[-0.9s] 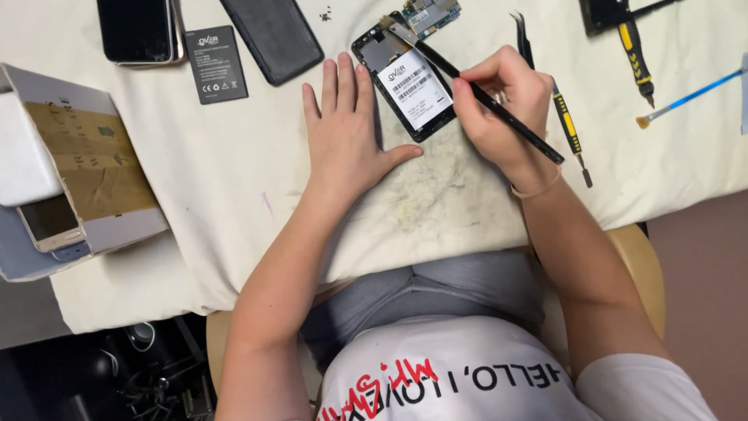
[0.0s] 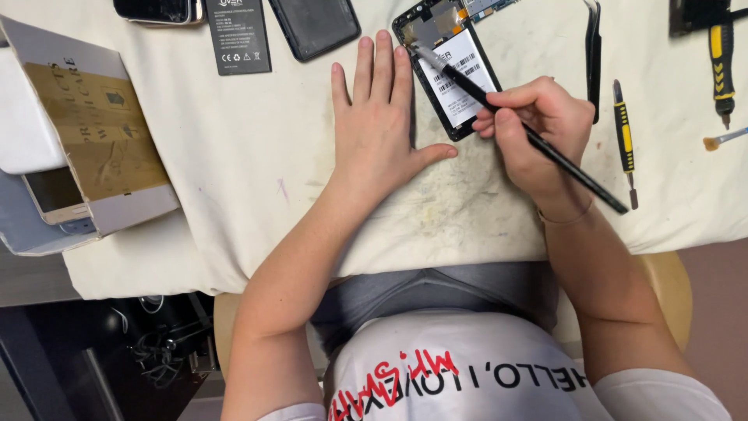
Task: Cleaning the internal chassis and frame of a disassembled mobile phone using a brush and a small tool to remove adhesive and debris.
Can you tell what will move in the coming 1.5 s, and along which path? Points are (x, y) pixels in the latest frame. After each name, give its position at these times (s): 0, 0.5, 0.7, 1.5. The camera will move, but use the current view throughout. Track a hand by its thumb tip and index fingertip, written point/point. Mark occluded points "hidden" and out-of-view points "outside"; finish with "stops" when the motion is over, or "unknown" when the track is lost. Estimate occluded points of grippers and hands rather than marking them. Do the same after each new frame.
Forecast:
black long-handled brush: (518, 127) (511, 121) (495, 132) (524, 119)
right hand: (500, 101)/(493, 95) (476, 101)/(480, 79) (465, 108)/(457, 87) (474, 90)/(459, 77)

